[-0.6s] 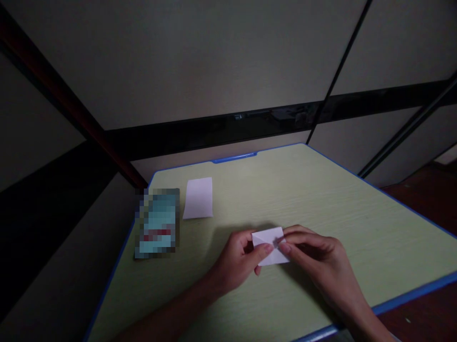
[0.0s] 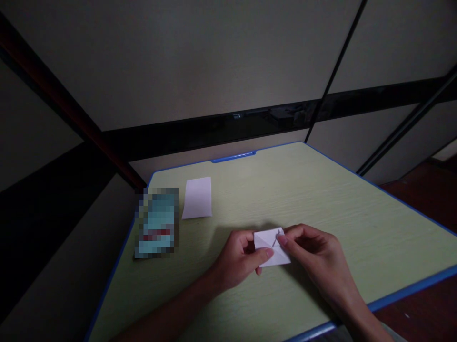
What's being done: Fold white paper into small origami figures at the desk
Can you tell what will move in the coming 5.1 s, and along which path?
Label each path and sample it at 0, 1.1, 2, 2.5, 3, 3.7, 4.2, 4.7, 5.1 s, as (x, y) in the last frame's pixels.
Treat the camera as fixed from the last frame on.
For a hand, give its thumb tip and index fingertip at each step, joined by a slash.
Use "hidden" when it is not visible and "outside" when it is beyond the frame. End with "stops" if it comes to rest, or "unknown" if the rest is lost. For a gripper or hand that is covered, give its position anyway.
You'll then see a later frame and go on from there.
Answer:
folded white origami paper: (271, 246) (269, 248) (268, 248) (265, 245) (270, 245) (262, 241) (271, 252) (268, 250) (267, 250)
left hand: (277, 253)/(278, 252) (278, 246)/(277, 254) (276, 245)/(274, 251) (271, 243)/(270, 247) (273, 247)/(272, 247) (265, 233)/(260, 240) (275, 245)/(262, 256) (268, 236)/(255, 253) (268, 235)/(256, 252)
right hand: (277, 237)/(283, 248) (277, 239)/(285, 248) (272, 241)/(284, 254) (271, 241)/(278, 257) (277, 238)/(276, 236) (273, 245)/(272, 238) (277, 244)/(276, 238) (277, 248)/(280, 240) (277, 246)/(281, 238)

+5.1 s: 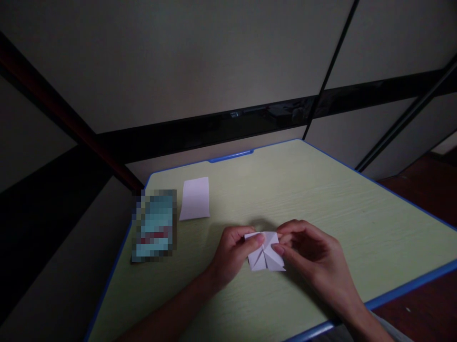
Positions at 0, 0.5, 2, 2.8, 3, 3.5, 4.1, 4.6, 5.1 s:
folded white origami paper: (264, 251) (264, 252) (262, 243) (262, 246) (261, 245) (263, 244) (262, 243) (260, 242) (258, 242)
left hand: (265, 235)/(253, 252) (267, 239)/(253, 255) (265, 234)/(268, 245) (271, 242)/(270, 255) (269, 241)/(270, 254) (271, 241)/(273, 249) (276, 243)/(273, 250) (272, 242)/(270, 250) (269, 241)/(269, 250)
right hand: (274, 247)/(278, 238) (271, 247)/(278, 247) (280, 249)/(266, 255) (282, 251)/(267, 256) (282, 251)/(271, 256) (273, 242)/(279, 257) (272, 244)/(273, 258) (272, 243)/(276, 255) (272, 239)/(276, 249)

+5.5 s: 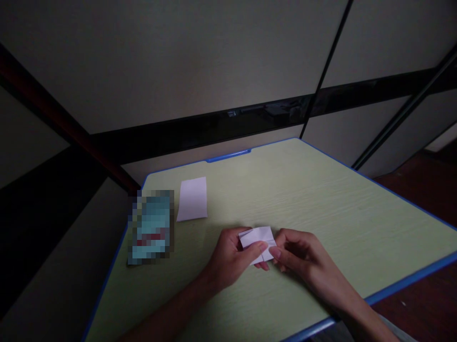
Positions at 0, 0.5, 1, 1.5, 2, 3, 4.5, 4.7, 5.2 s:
folded white origami paper: (258, 244) (259, 248) (258, 245) (259, 251) (261, 252) (259, 244) (265, 251) stops
left hand: (270, 243)/(269, 252) (270, 247)/(269, 254) (265, 236)/(267, 253) (273, 248)/(268, 256) (269, 250)/(268, 258) (269, 243)/(267, 251) (272, 252)/(271, 257) (271, 249)/(270, 256) (276, 257)/(273, 256)
right hand: (266, 248)/(278, 264) (266, 242)/(274, 265) (266, 244)/(268, 265) (266, 249)/(262, 270) (266, 250)/(258, 266) (268, 243)/(278, 259) (279, 252)/(277, 254) (278, 251)/(277, 255) (277, 247)/(277, 255)

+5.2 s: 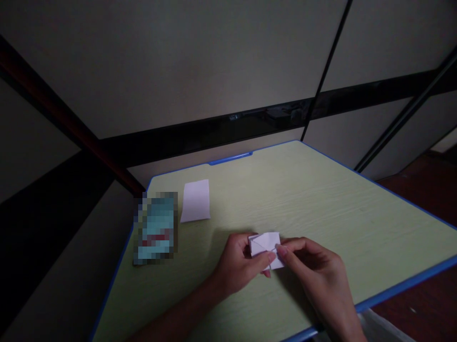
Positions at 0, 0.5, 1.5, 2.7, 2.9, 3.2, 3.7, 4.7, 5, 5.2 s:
folded white origami paper: (266, 251) (268, 251) (265, 251) (267, 252) (265, 254) (264, 257) (264, 255) (263, 244) (266, 240) (266, 238)
left hand: (277, 257)/(274, 257) (282, 257)/(274, 261) (274, 250)/(273, 256) (272, 252)/(268, 259) (271, 252)/(267, 260) (271, 257)/(265, 264) (273, 254)/(268, 262) (270, 241)/(267, 249) (274, 247)/(270, 255) (274, 246)/(269, 255)
right hand: (278, 248)/(278, 255) (282, 246)/(282, 257) (281, 248)/(282, 258) (279, 246)/(284, 257) (274, 251)/(285, 254) (276, 255)/(299, 257) (276, 253)/(291, 253) (274, 254)/(282, 252) (279, 247)/(285, 247) (280, 248)/(284, 246)

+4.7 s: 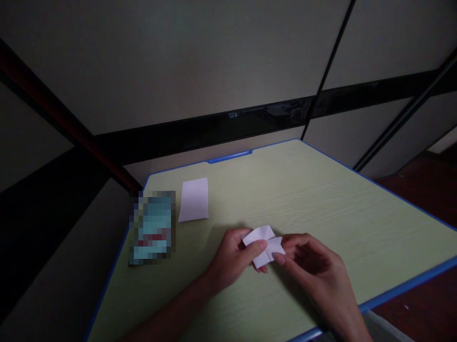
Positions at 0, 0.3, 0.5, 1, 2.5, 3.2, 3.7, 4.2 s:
left hand: (271, 242)/(268, 250) (275, 248)/(270, 256) (275, 247)/(269, 256) (278, 252)/(274, 258) (266, 247)/(269, 259) (268, 243)/(267, 261) (277, 242)/(276, 259) (277, 241)/(276, 254)
right hand: (275, 256)/(283, 253) (280, 248)/(286, 248) (281, 249)/(285, 247) (277, 251)/(278, 254) (280, 260)/(265, 262) (278, 257)/(275, 263) (275, 250)/(275, 268) (274, 251)/(276, 271)

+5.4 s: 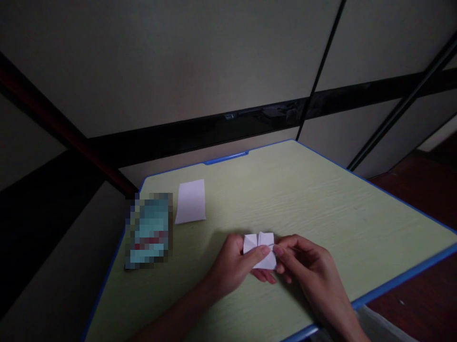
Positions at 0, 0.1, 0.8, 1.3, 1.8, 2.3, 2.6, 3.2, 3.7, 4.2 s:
folded white origami paper: (259, 250) (260, 252) (258, 251) (260, 256) (262, 253) (263, 255) (266, 260) (274, 273) (279, 277) (283, 285)
left hand: (276, 249)/(278, 265) (275, 248)/(278, 265) (271, 248)/(275, 266) (274, 255)/(274, 271) (271, 254)/(274, 265) (271, 252)/(270, 266) (273, 259)/(270, 273) (281, 276)/(278, 288) (288, 280)/(280, 292) (289, 287)/(279, 301)
right hand: (273, 247)/(275, 257) (274, 247)/(276, 257) (278, 246)/(279, 257) (272, 250)/(277, 267) (275, 245)/(278, 263) (267, 256)/(281, 270) (265, 263)/(281, 275) (273, 254)/(281, 276) (281, 257)/(288, 277) (287, 260)/(298, 276)

